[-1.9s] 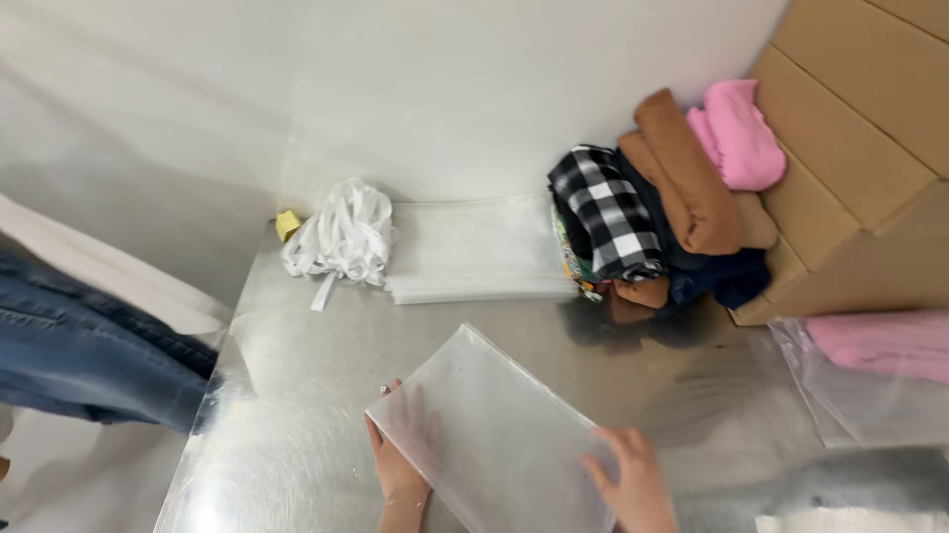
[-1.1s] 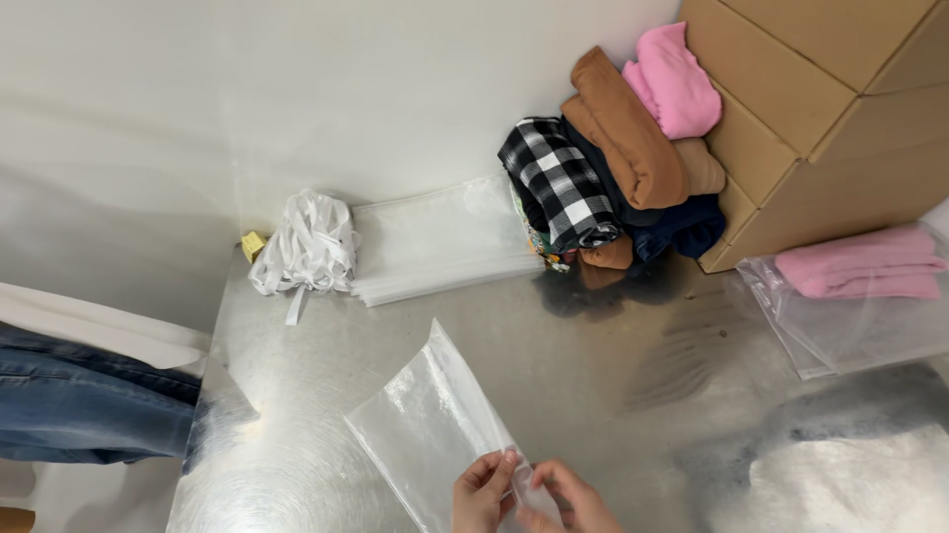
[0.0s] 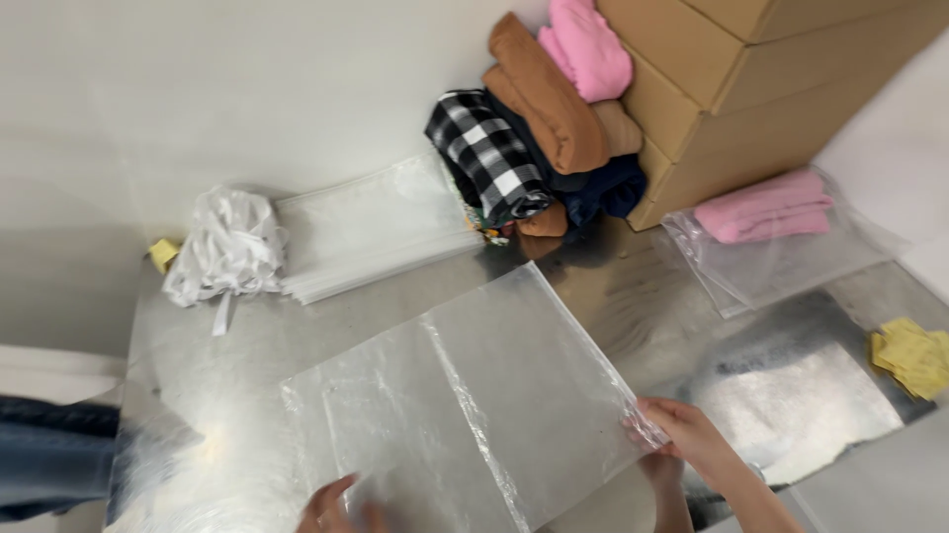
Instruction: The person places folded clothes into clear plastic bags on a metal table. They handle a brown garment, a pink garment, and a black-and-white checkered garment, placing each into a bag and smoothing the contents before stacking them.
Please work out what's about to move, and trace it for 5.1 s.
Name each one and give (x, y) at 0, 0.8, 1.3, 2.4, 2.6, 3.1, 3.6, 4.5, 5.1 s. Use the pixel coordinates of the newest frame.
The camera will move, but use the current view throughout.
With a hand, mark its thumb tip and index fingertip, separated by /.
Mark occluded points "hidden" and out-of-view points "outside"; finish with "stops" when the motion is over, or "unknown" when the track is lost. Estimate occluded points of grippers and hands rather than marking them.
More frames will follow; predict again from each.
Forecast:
clear plastic bag: (467, 415) (459, 402) (459, 402) (468, 399) (448, 384) (422, 372) (415, 369) (375, 395) (375, 395)
folded brown garment: (546, 98) (546, 98) (546, 98) (546, 98) (546, 98) (535, 93) (526, 92) (476, 347) (584, 351)
left hand: (391, 491)/(378, 462) (625, 412)/(623, 416) (609, 410)/(608, 421) (509, 399)/(482, 374) (434, 397)/(396, 373) (394, 396)/(366, 376) (443, 392)/(408, 359) (443, 317)/(481, 317) (542, 337)/(569, 351)
right hand: (636, 402)/(622, 409) (640, 452)/(628, 438) (609, 433)/(608, 419) (569, 299)/(573, 299) (580, 291)/(564, 277) (537, 160)/(568, 105) (526, 168)/(559, 98) (528, 417)/(503, 363) (595, 378)/(593, 348)

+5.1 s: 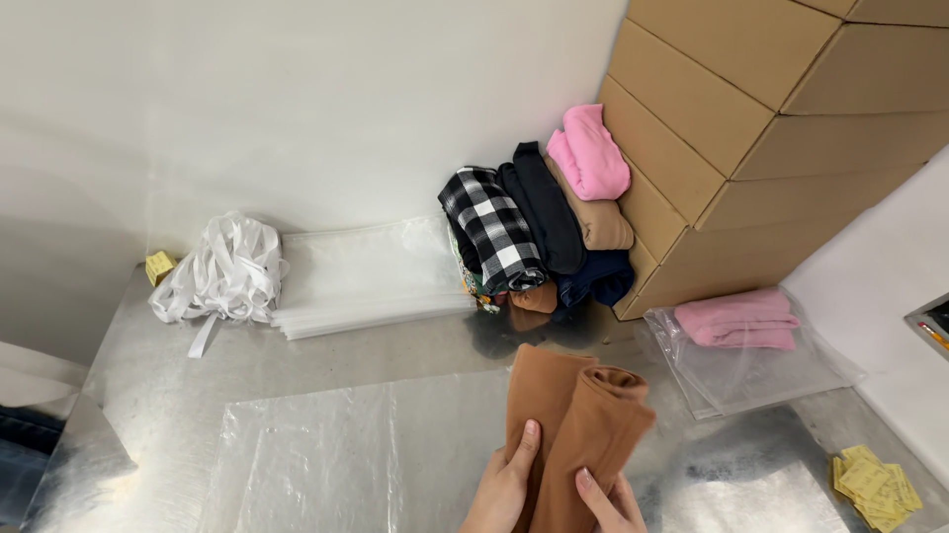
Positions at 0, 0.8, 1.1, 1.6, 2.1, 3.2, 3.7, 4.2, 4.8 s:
clear plastic bag: (378, 459) (386, 502) (373, 523) outside (377, 525) hidden hidden (372, 518) (389, 509)
folded brown garment: (571, 437) (670, 455) (690, 462) (601, 476) (572, 495) (372, 484) (234, 448) (247, 457) (247, 457)
left hand: (537, 416)/(557, 435) (580, 441)/(542, 454) (534, 478)/(528, 483) (536, 481)/(540, 488) (468, 470)/(476, 472) unknown
right hand: (582, 467)/(581, 435) (707, 451)/(632, 449) (729, 439)/(662, 428) (604, 433)/(574, 462) (572, 486)/(558, 472) (366, 476)/(383, 449) (225, 434)/(285, 407) (439, 505)/(430, 503) outside

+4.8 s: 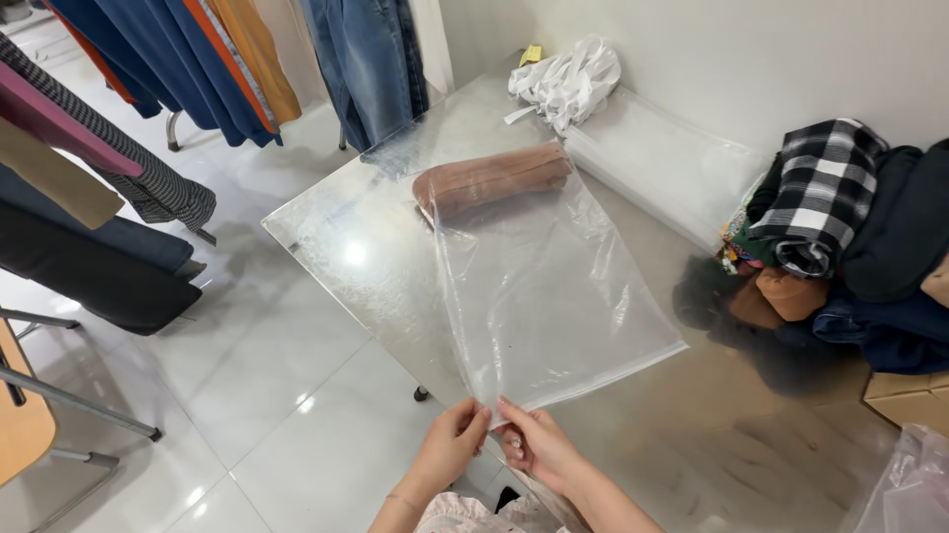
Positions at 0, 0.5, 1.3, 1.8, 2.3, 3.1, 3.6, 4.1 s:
clear plastic bag: (534, 281) (520, 303) (511, 282) (530, 349) (531, 355) (530, 367) (525, 357) (532, 354)
folded brown garment: (492, 182) (492, 182) (492, 182) (529, 315) (525, 325) stops
left hand: (488, 411)/(479, 434) (432, 431)/(428, 448) (430, 321)/(452, 297) (426, 337)/(418, 396) (423, 324)/(449, 381) (429, 298)/(400, 300) (414, 377)/(395, 369) (519, 349)/(508, 303)
right hand: (498, 399)/(511, 426) (651, 377)/(639, 392) (595, 296)/(571, 275) (633, 366)/(625, 393) (642, 338)/(618, 368) (629, 327)/(630, 352) (635, 364)/(637, 383) (534, 353)/(544, 309)

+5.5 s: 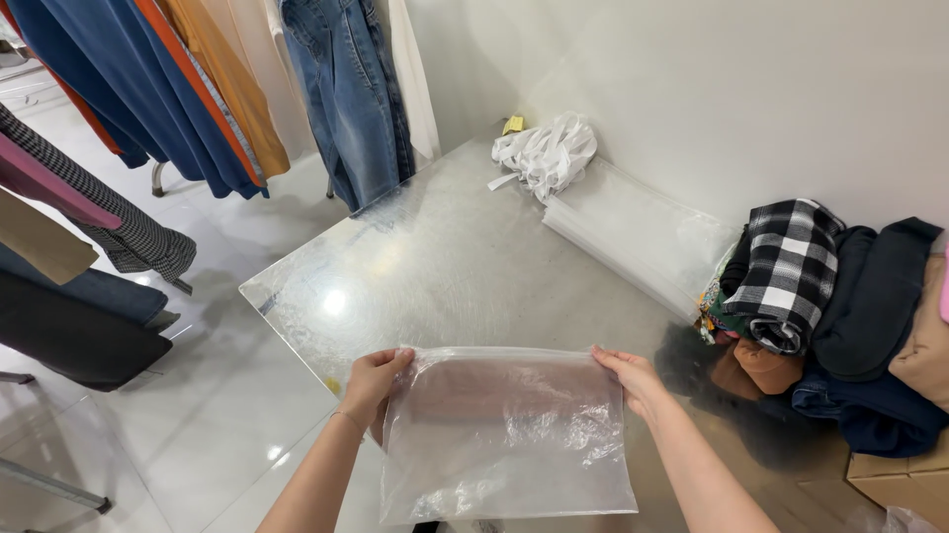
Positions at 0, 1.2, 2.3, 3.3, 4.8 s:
clear plastic bag: (507, 429) (551, 420) (567, 420) (576, 399) outside
folded brown garment: (507, 389) (551, 379) (554, 377) (577, 386) outside
left hand: (424, 351)/(416, 352) (427, 465)/(422, 467) (505, 424)/(482, 378) (474, 325)/(483, 331) outside
right hand: (590, 348)/(593, 351) (676, 500)/(673, 499) (614, 412)/(648, 385) (694, 383)/(696, 378) outside

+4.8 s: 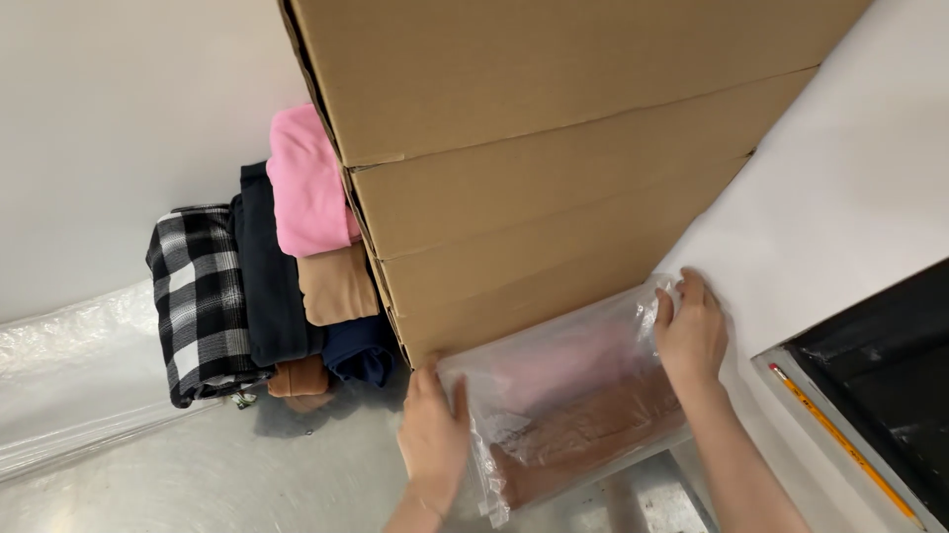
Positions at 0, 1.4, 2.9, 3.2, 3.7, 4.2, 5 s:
clear plastic bag: (571, 403) (585, 395) (593, 366) stops
folded brown garment: (586, 437) (574, 439) hidden hidden (518, 469) stops
left hand: (459, 380)/(437, 358) (473, 425)/(465, 383) outside outside outside outside outside
right hand: (666, 292)/(684, 273) (603, 336)/(618, 313) (97, 425)/(135, 415) (126, 423)/(148, 413) outside outside outside

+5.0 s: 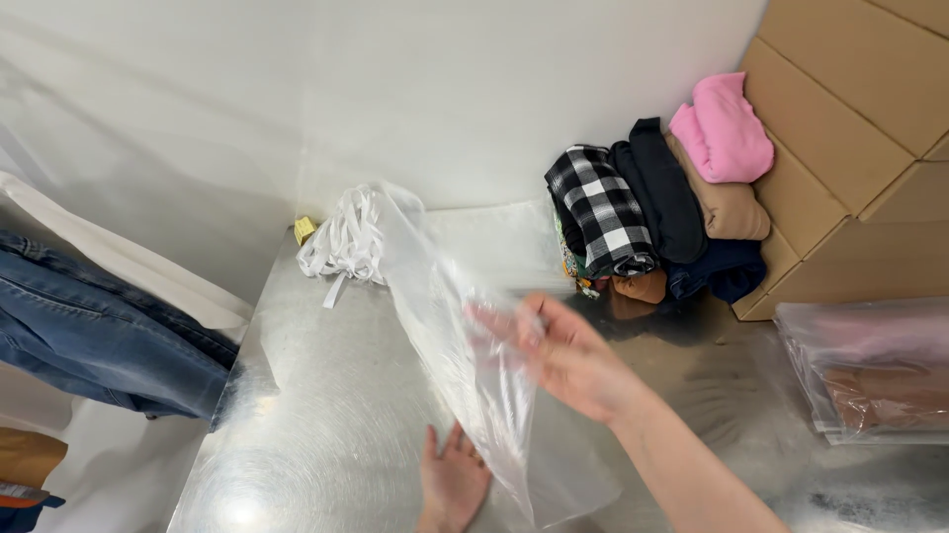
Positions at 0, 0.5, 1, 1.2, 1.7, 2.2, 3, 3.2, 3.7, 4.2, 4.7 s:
clear plastic bag: (474, 370) (483, 389) (433, 448) (426, 446) (429, 425) (425, 371) (420, 359) (420, 359) (420, 359) (420, 418) (423, 433)
folded pink garment: (724, 130) (724, 130) (724, 130) (724, 130) (724, 130) (724, 130) (717, 118) (683, 114) (536, 377) (582, 407) (630, 439)
left hand: (432, 426)/(469, 412) (357, 439)/(359, 437) (471, 424)/(463, 429) (583, 475)/(562, 474) (561, 475)/(552, 482) (547, 403)/(540, 411) (519, 335)/(521, 343) (562, 303)/(568, 312) (524, 349)/(551, 358) (581, 401)/(568, 432) (560, 420)/(556, 434)
right hand: (518, 347)/(534, 347) (666, 407)/(672, 411) (590, 485)/(582, 531) (595, 450)/(576, 526) (568, 311)/(552, 337) (657, 206)/(678, 182) (714, 152)/(757, 136) (703, 147)/(730, 122) unknown

